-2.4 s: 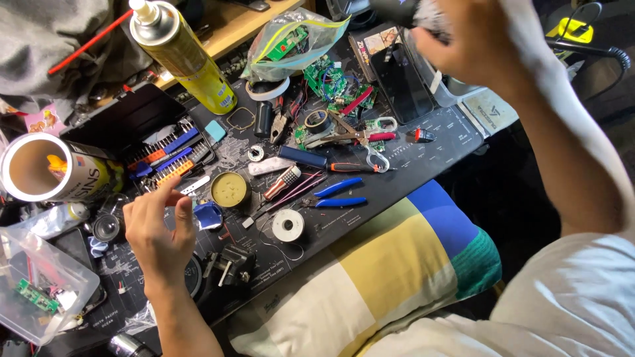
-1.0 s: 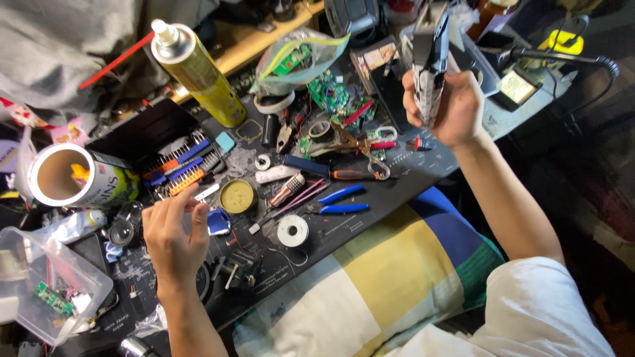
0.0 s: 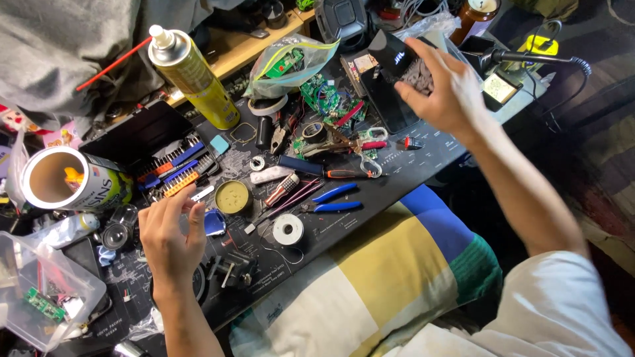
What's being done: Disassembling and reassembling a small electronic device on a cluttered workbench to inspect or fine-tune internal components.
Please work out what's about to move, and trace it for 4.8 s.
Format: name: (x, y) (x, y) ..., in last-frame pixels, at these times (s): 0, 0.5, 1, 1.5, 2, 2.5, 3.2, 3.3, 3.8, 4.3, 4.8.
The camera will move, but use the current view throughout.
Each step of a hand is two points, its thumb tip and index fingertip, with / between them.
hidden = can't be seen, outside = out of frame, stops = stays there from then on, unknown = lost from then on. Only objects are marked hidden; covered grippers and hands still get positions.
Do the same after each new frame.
black hair clipper with white graffiti pattern: (407, 67) (402, 53) (389, 52) (389, 49) (389, 59) (388, 57) (376, 48) (377, 57) (268, 131) (234, 147) (224, 183)
left hand: (203, 205)/(194, 190) (204, 205)/(196, 190) (203, 204)/(197, 191) (206, 205)/(198, 192) (203, 204)/(196, 192) (203, 205)/(194, 191) (198, 203)/(194, 189) (193, 200)/(192, 187) (124, 207)/(137, 189) (173, 190)/(173, 186) (224, 218)/(215, 190)
right hand: (398, 85)/(408, 40) (396, 65)/(418, 44) (381, 61)/(417, 64) (380, 62)/(421, 58) (380, 66)/(423, 70) (379, 62)/(424, 68) (372, 60)/(384, 49) (372, 68)/(366, 57) (267, 147)/(254, 119) (233, 160)/(223, 131) (234, 203)/(211, 169)

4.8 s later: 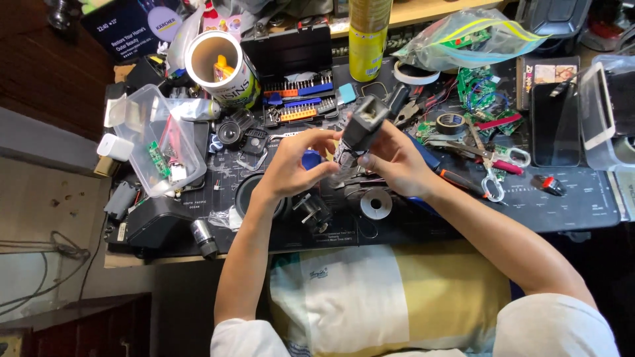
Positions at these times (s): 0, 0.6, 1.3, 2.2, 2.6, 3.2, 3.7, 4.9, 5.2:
black hair clipper with white graffiti pattern: (356, 137) (355, 139) (358, 145) (353, 152) (359, 152) (356, 148) (356, 145) (362, 165) (361, 165)
left hand: (342, 169)/(343, 139) (343, 164)/(341, 129) (317, 143)/(339, 137) (317, 143)/(331, 141) (322, 148)/(336, 144) (336, 158)/(345, 150) (334, 158)/(350, 154) (341, 166)/(351, 160) (341, 166)/(352, 161)
right hand: (355, 160)/(352, 118) (367, 146)/(378, 106) (361, 159)/(372, 124) (366, 163)/(358, 132) (369, 163)/(362, 135) (358, 159)/(373, 140) (363, 155)/(370, 144) (370, 175)/(364, 160) (371, 178)/(364, 166)

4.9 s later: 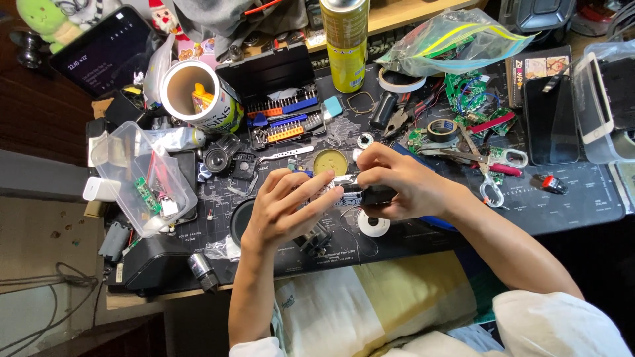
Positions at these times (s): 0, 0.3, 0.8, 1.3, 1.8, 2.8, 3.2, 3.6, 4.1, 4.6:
black hair clipper with white graffiti pattern: (353, 192) (352, 192) (355, 195) (355, 197) (348, 200) (361, 196) (360, 183) (355, 180) (346, 185) (342, 186)
left hand: (331, 195)/(341, 191) (332, 195)/(342, 192) (333, 198)/(342, 193) (342, 212)/(340, 191) (342, 215)/(341, 193) (345, 213)/(342, 198) (332, 201)/(345, 204) (351, 193)/(351, 159) (343, 196)/(345, 161) (337, 198)/(342, 166)
right hand: (363, 199)/(355, 188) (364, 202)/(356, 194) (362, 208)/(360, 196) (357, 214)/(364, 194) (356, 212)/(355, 215) (363, 210)/(368, 186) (368, 196)/(362, 162) (358, 199)/(356, 163) (350, 196)/(348, 167) (349, 194)/(345, 170)

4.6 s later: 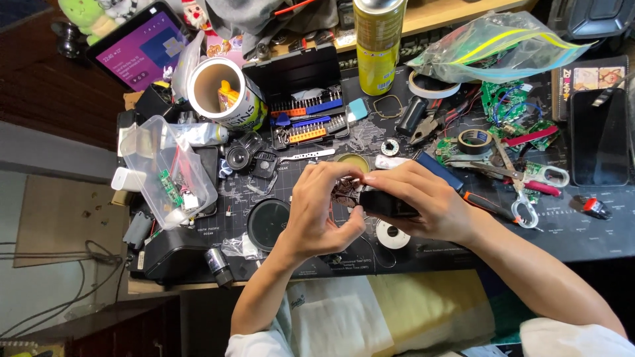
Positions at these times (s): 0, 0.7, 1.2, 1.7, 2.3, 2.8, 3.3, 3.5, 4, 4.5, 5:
black hair clipper with white graffiti pattern: (361, 196) (354, 193) (357, 198) (355, 200) (354, 202) (355, 203) (353, 204) (353, 204) (351, 208) (355, 201) (353, 192)
left hand: (355, 208)/(363, 176) (354, 205)/(364, 173) (350, 204)/(363, 177) (351, 207)/(365, 182) (351, 203)/(361, 185) (351, 201)/(359, 189) (351, 211)/(371, 185) (348, 214)/(370, 187) (345, 209)/(369, 189) (354, 211)/(373, 179) (350, 202)/(360, 166)
right hand: (368, 206)/(367, 181) (381, 196)/(359, 195) (384, 201)/(362, 199) (388, 206)/(361, 207) (378, 206)/(359, 214) (379, 210)/(361, 219) (382, 215)/(364, 222) (382, 217)/(364, 225) (391, 206)/(356, 230) (390, 200)/(363, 222) (365, 218)/(384, 172)

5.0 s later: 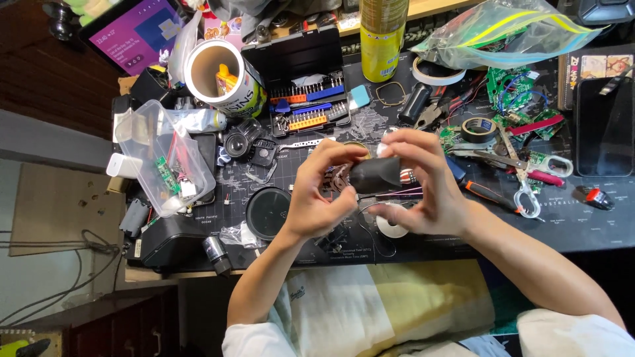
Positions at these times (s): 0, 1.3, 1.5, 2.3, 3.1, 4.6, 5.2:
black hair clipper with white graffiti pattern: (357, 178) (354, 193) (353, 194) (351, 197) (351, 181) (355, 162) (323, 160)
left hand: (354, 188)/(365, 151) (352, 202)/(371, 160) (349, 202)/(370, 163) (344, 206)/(370, 167) (349, 194)/(361, 154) (334, 185)/(330, 152) (319, 177)/(318, 142)
right hand: (369, 204)/(390, 156) (371, 203)/(373, 182) (371, 208)/(372, 186) (385, 200)/(365, 209) (389, 187)/(372, 194) (384, 169)/(371, 169) outside

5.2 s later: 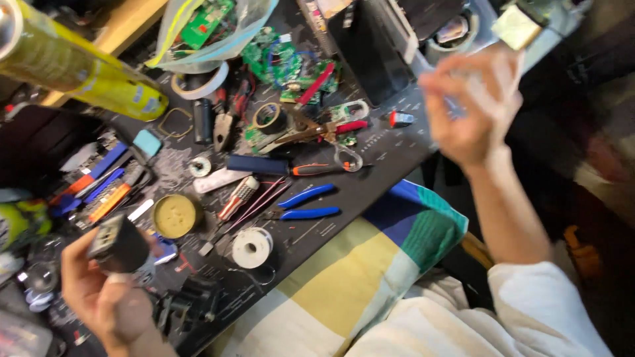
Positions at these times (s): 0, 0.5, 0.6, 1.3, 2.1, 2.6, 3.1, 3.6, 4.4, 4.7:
black hair clipper with white graffiti pattern: (124, 250) (127, 253) (125, 253) (123, 248) (124, 240) (118, 246) (114, 240) (118, 242) (120, 240) (125, 241)
small red and black part: (401, 119) (404, 120) (394, 127) (350, 176) (356, 187) (357, 180) (355, 194) (367, 195) (382, 355) hidden
left hand: (126, 273)/(106, 234) (121, 276)/(119, 229) (118, 277)/(116, 232) (116, 268)/(122, 225) (116, 262)/(124, 213) (111, 269)/(118, 219) (105, 265)/(117, 224) (110, 262)/(121, 221) (115, 259)/(126, 220) (119, 259)/(132, 218)
right hand: (431, 75)/(421, 79) (399, 124)/(405, 116) (393, 132)/(400, 121) (353, 189)/(351, 164) (352, 221)/(365, 176) (339, 215)/(372, 173) (333, 228)/(374, 191) (359, 224)/(372, 189) outside/(385, 341) outside

